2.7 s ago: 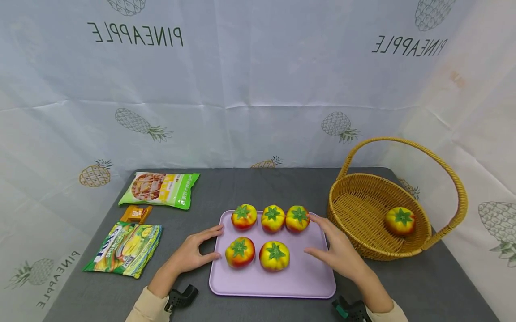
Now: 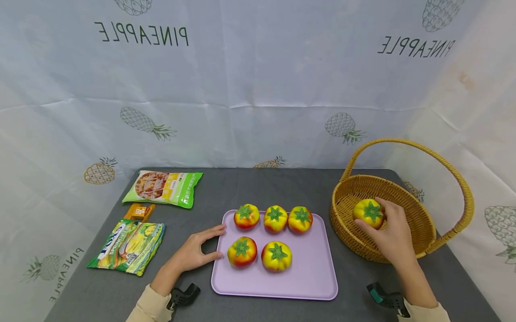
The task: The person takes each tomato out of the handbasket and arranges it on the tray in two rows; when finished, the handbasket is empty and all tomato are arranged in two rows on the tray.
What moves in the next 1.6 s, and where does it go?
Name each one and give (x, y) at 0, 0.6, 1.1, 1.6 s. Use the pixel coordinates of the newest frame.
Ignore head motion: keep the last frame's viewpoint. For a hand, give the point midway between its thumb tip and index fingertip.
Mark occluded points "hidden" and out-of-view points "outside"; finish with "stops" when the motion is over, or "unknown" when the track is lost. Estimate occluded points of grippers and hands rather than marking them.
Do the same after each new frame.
yellow-red tomato with green stem: (368, 215) (322, 240) (308, 253) (306, 252)
right hand: (369, 212) (320, 239) (304, 252) (304, 251)

